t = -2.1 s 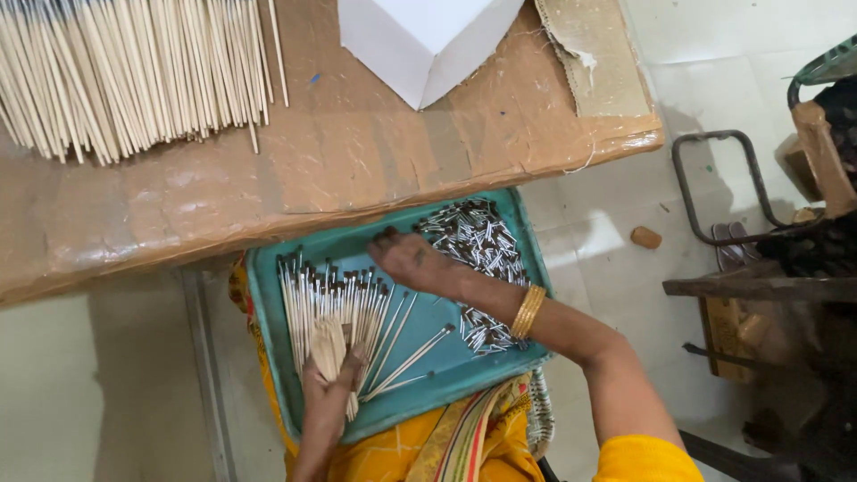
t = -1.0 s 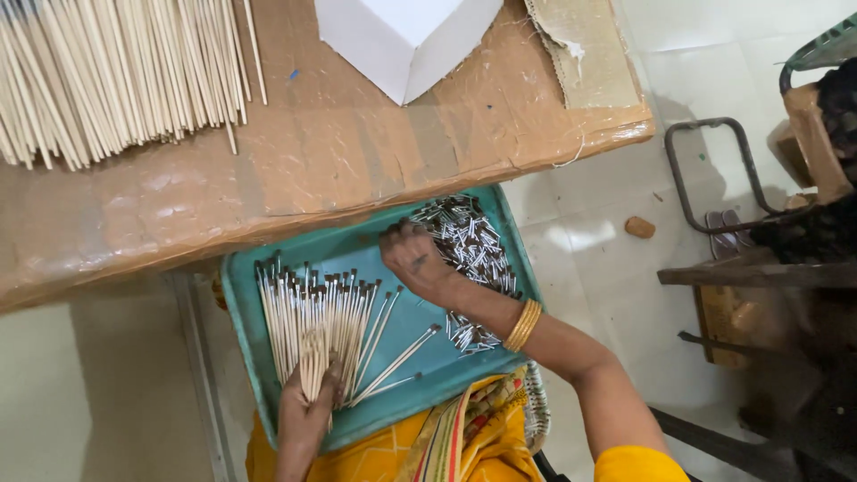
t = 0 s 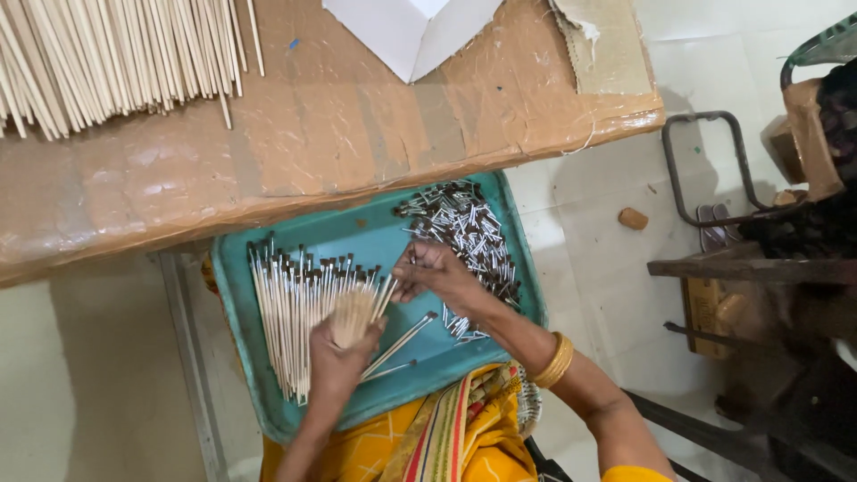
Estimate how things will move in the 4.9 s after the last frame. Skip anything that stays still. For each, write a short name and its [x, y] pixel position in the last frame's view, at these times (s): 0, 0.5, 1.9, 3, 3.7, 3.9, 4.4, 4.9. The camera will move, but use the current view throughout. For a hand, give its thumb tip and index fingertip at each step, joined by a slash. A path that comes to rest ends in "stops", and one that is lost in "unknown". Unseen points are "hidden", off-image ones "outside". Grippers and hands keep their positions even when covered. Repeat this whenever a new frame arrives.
bundle of wooden brush handles: [351, 321] [321, 333] [357, 336] [329, 336] [338, 339] [359, 336] [328, 339] [330, 335]
left hand: [379, 324]/[374, 315] [346, 329]/[339, 307] [368, 340]/[364, 319] [363, 328]/[363, 308] [370, 334]/[373, 322] [374, 340]/[376, 321] [346, 345]/[346, 338] [361, 327]/[362, 308]
right hand: [398, 268]/[399, 272] [405, 259]/[395, 255] [399, 276]/[401, 279] [400, 262]/[397, 264] [412, 266]/[411, 272] [403, 273]/[404, 280] [428, 234]/[410, 203] [422, 235]/[424, 227]

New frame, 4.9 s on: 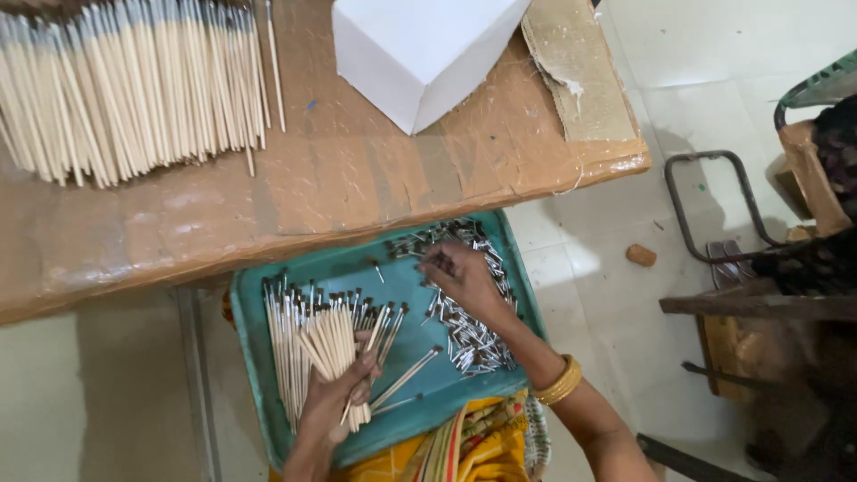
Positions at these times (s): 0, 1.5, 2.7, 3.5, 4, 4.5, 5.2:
bundle of wooden brush handles: [337, 363] [331, 366] [296, 367] [355, 350] [332, 370] [341, 358] [383, 353]
wooden brush handle: hidden hidden hidden [394, 327] [408, 356] stops
left hand: [368, 355]/[369, 337] [357, 357]/[369, 344] [320, 370]/[312, 344] [383, 347]/[389, 331] [352, 370]/[356, 358] [368, 353]/[375, 333] [380, 364]/[387, 335]
right hand: [427, 265]/[429, 258] [391, 285]/[391, 290] [407, 257]/[396, 247] [411, 290]/[415, 292] [412, 263]/[409, 252] [411, 283]/[408, 287] [418, 256]/[420, 247]

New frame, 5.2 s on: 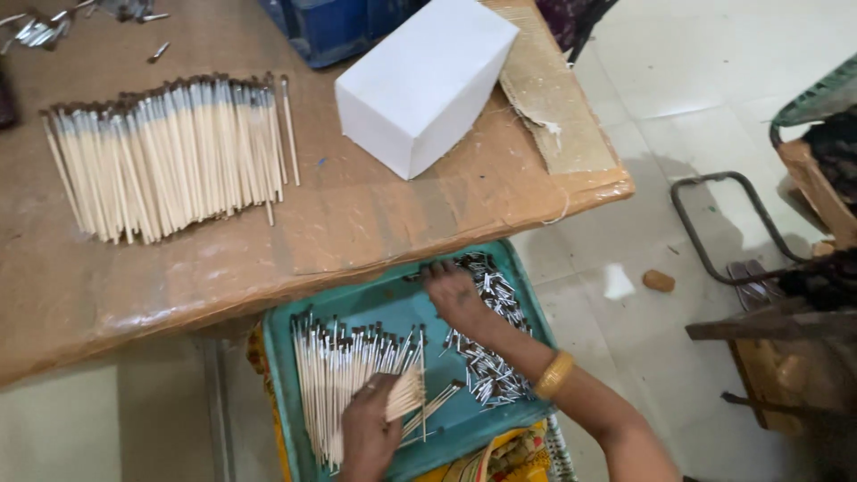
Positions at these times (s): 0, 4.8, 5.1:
right hand: [425, 298]/[425, 289] [404, 305]/[405, 298] [421, 311]/[418, 283]

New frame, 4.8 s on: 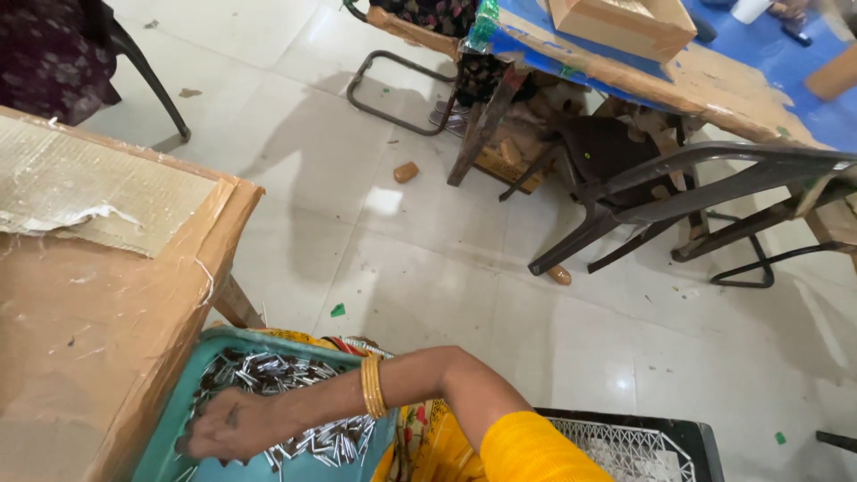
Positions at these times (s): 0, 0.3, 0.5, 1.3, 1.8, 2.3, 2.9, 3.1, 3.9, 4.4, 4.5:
right hand: [209, 454]/[203, 447] [220, 450]/[185, 436] [222, 480]/[212, 470] outside [209, 479]/[194, 477] outside outside outside [204, 457]/[185, 459] outside outside

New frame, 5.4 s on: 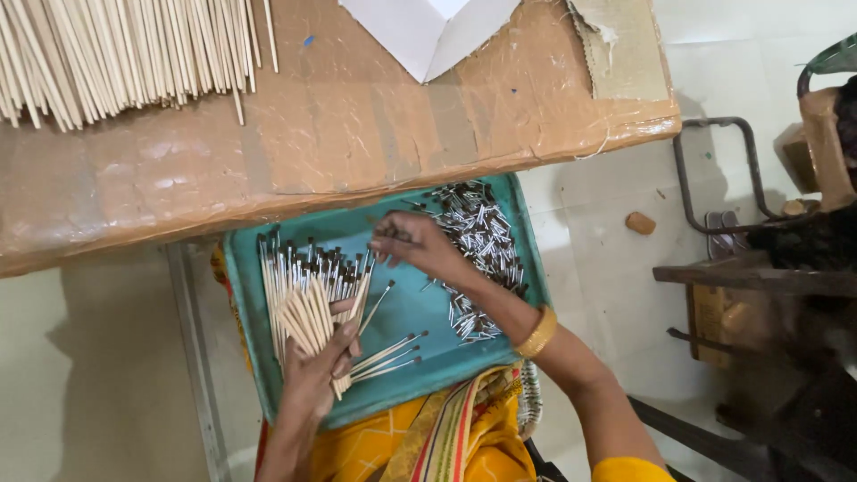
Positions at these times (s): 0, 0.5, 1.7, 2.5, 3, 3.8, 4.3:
bundle of wooden brush handles: [315, 332] [334, 326] [335, 327] [316, 334] [342, 328] [314, 338] [333, 330]
wooden brush handle: hidden hidden hidden hidden [383, 304] [368, 274] [368, 274]
left hand: [352, 324]/[351, 303] [367, 326]/[372, 309] [371, 328]/[369, 320] [346, 325]/[344, 308] [373, 324]/[378, 309] [343, 335]/[347, 335] [369, 329]/[364, 316]
right hand: [377, 240]/[379, 237] [394, 266]/[398, 270] [396, 271]/[398, 274] [425, 222]/[420, 212] [407, 259]/[408, 263] [404, 230]/[403, 223] [403, 260]/[404, 265]

